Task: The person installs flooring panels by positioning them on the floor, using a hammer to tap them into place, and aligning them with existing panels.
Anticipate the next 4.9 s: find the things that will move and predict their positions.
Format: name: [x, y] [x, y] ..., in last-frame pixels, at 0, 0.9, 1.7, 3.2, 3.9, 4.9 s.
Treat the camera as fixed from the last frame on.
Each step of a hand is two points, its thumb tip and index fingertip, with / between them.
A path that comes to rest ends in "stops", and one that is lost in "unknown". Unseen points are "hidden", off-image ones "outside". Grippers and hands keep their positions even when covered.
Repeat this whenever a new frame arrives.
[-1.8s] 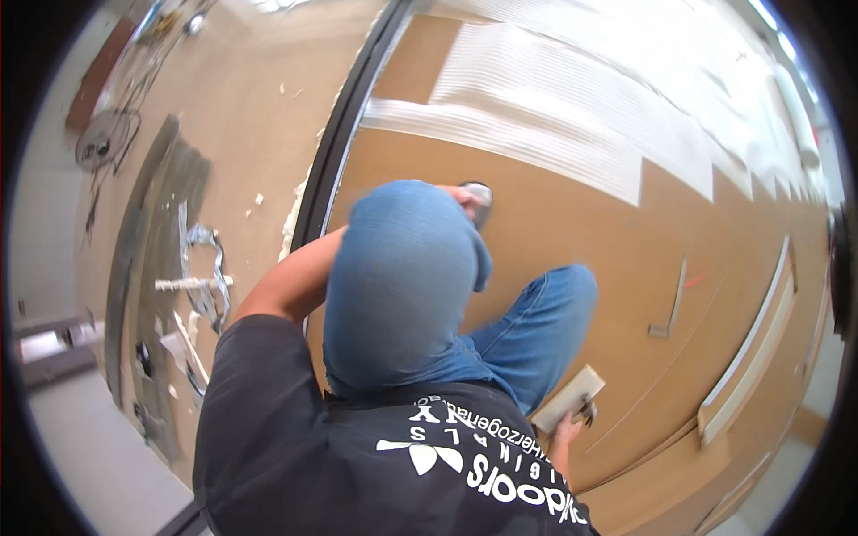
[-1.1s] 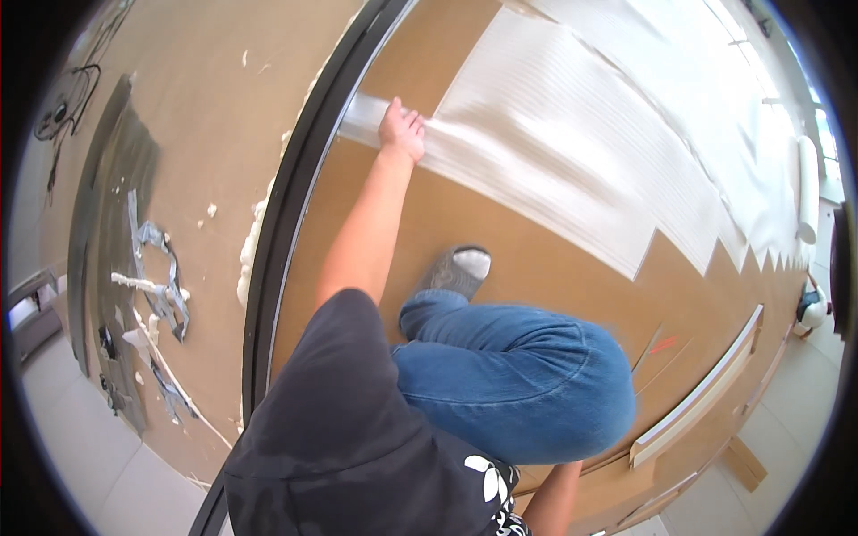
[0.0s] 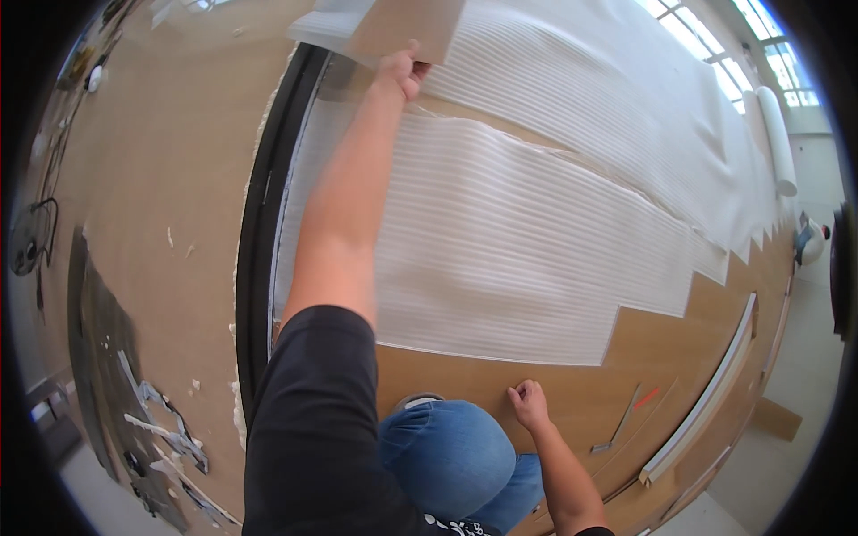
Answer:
short wood flooring offcut: [409, 24] [399, 79] stops
long wood flooring plank: hidden [611, 472] [611, 472] [489, 316] [475, 325] [472, 324]
left hand: [412, 46]/[412, 47] [450, 295]/[453, 279] [484, 416]/[488, 394] [404, 363]/[428, 350] [422, 305]/[409, 283] [407, 261]/[366, 265]
right hand: [510, 389]/[519, 393] [491, 385]/[497, 384] [545, 508]/[537, 503] [634, 440]/[627, 428] [635, 362]/[624, 362] [593, 350]/[600, 345]

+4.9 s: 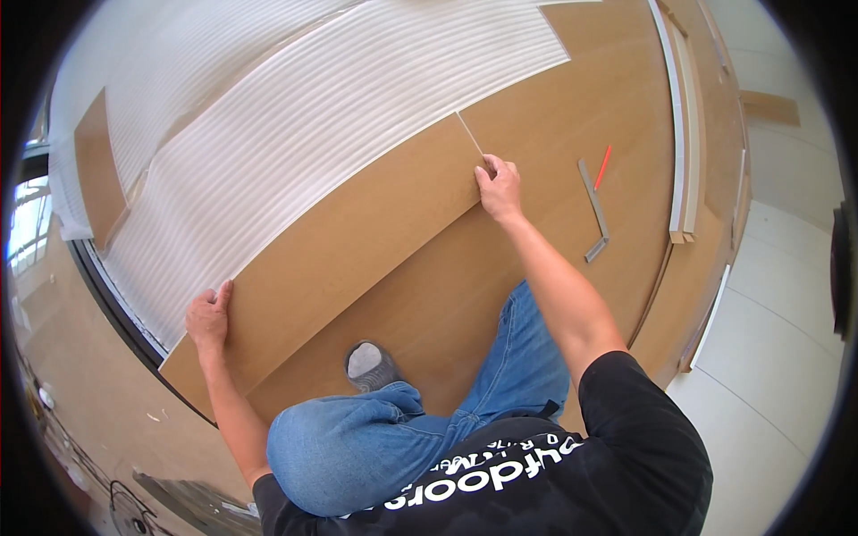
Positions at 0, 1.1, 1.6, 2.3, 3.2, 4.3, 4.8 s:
long wood flooring plank: [342, 255] [345, 260] [348, 244] [350, 231] [367, 231] stops
left hand: [229, 281]/[215, 312] [248, 249]/[245, 276] [228, 261]/[241, 286] [239, 249]/[250, 264] [298, 226]/[279, 252] [285, 220]/[268, 250] [288, 216]/[269, 247]
right hand: [477, 170]/[484, 158] [465, 194]/[474, 213] [472, 191]/[465, 201] [481, 196]/[468, 200] [475, 218]/[469, 230] [466, 195]/[468, 167] [469, 197]/[469, 171]

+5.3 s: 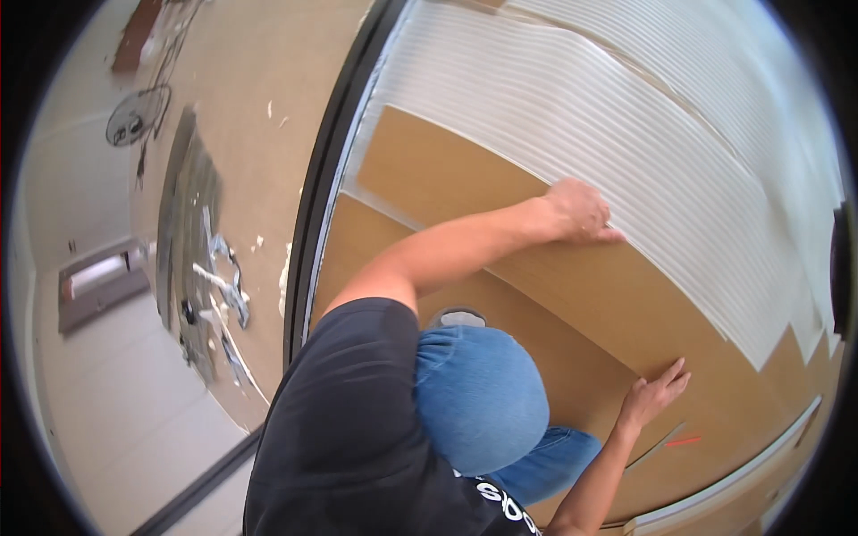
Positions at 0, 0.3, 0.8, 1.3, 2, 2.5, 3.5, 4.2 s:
long wood flooring plank: [556, 261] [551, 272] [585, 278] [594, 287] [594, 287] [596, 289] [572, 279] [538, 257]
left hand: [620, 239]/[588, 227] [596, 233]/[560, 226] [566, 210]/[528, 202] [566, 209]/[524, 199] [569, 209]/[529, 198] [573, 210]/[529, 198] [570, 215]/[537, 203] [584, 225]/[572, 215]
right hand: [653, 382]/[683, 357] [656, 378]/[681, 348] [646, 353]/[671, 332] [639, 355]/[663, 339] [640, 350]/[664, 337] [641, 351]/[666, 341] [642, 344]/[664, 328] [607, 356]/[632, 332]

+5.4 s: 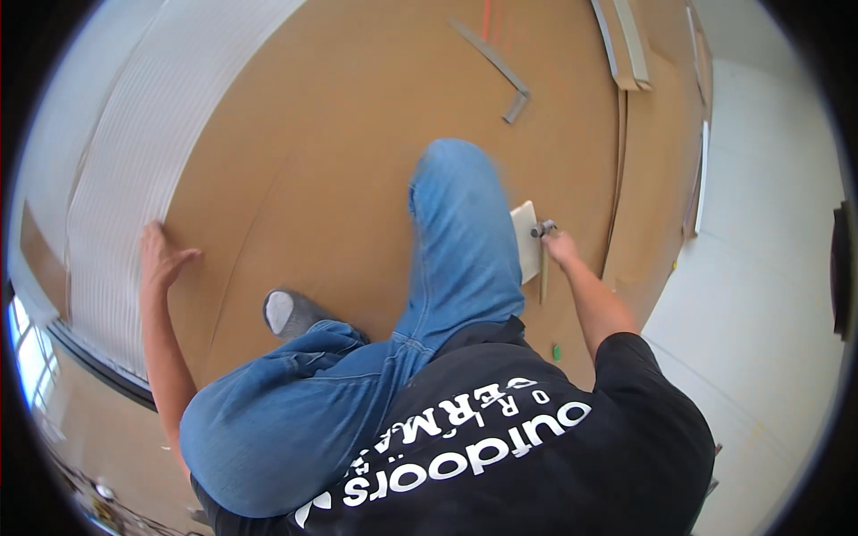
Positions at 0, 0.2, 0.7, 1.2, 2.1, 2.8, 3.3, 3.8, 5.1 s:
claw hammer: [546, 255] [549, 246] [553, 138] [231, 51] hidden hidden [232, 25] hidden hidden
left hand: [193, 252]/[163, 228] [195, 246]/[167, 231] [202, 255]/[169, 231] [199, 265]/[165, 236] [196, 268]/[162, 237] [195, 263]/[163, 238] [200, 255]/[164, 236] [208, 248]/[163, 219] [210, 246]/[161, 218]
right hand: [542, 237]/[555, 237] [539, 254]/[543, 247] [548, 148]/[552, 137] outside outside outside [249, 9]/[243, 4] [220, 38]/[209, 33] [195, 79]/[191, 74]

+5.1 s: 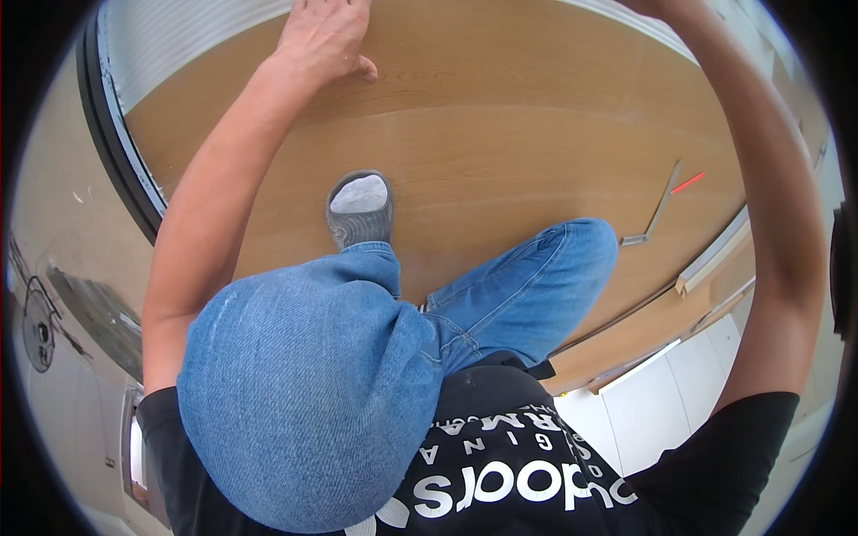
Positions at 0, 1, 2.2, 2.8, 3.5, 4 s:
claw hammer: hidden outside [645, 290] [547, 284] [638, 149] outside
cream tapping block: hidden hidden [556, 315] [556, 276] [620, 105] [198, 3]
left hand: [366, 71]/outside [323, 79]/[327, 8] [310, 49]/outside [287, 245]/[265, 224] [139, 111]/[126, 81] [184, 123]/[167, 77]
right hand: outside outside [639, 277]/[634, 289] [524, 287]/[530, 294] [611, 159]/[641, 127] [240, 10]/outside

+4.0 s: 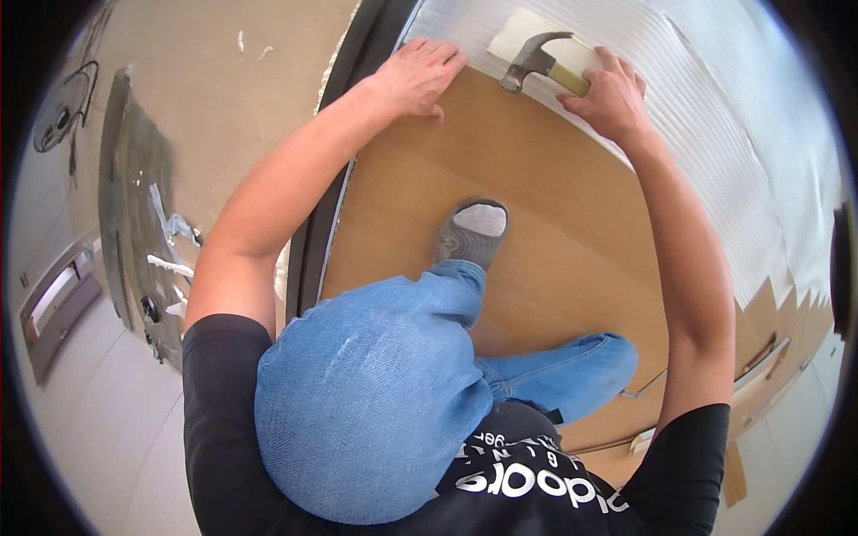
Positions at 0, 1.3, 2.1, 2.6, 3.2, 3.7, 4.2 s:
claw hammer: [567, 78] [562, 84] [613, 41] [631, 42] [623, 54] [633, 66] [604, 86]
cream tapping block: [543, 50] [527, 62] [556, 89] [556, 89] [556, 89] [556, 89] [546, 86]
left hand: [434, 106]/[459, 60] [440, 114]/[463, 62] [440, 112]/[471, 61] [439, 112]/[469, 60] [438, 113]/[470, 62] [441, 110]/[470, 61] [483, 79]/[475, 57]
right hand: [567, 97]/[589, 83] [562, 95]/[579, 88] [614, 58]/[622, 54] [614, 48]/[627, 43] [622, 61]/[629, 59] [612, 67]/[630, 68] [582, 85]/[601, 84]

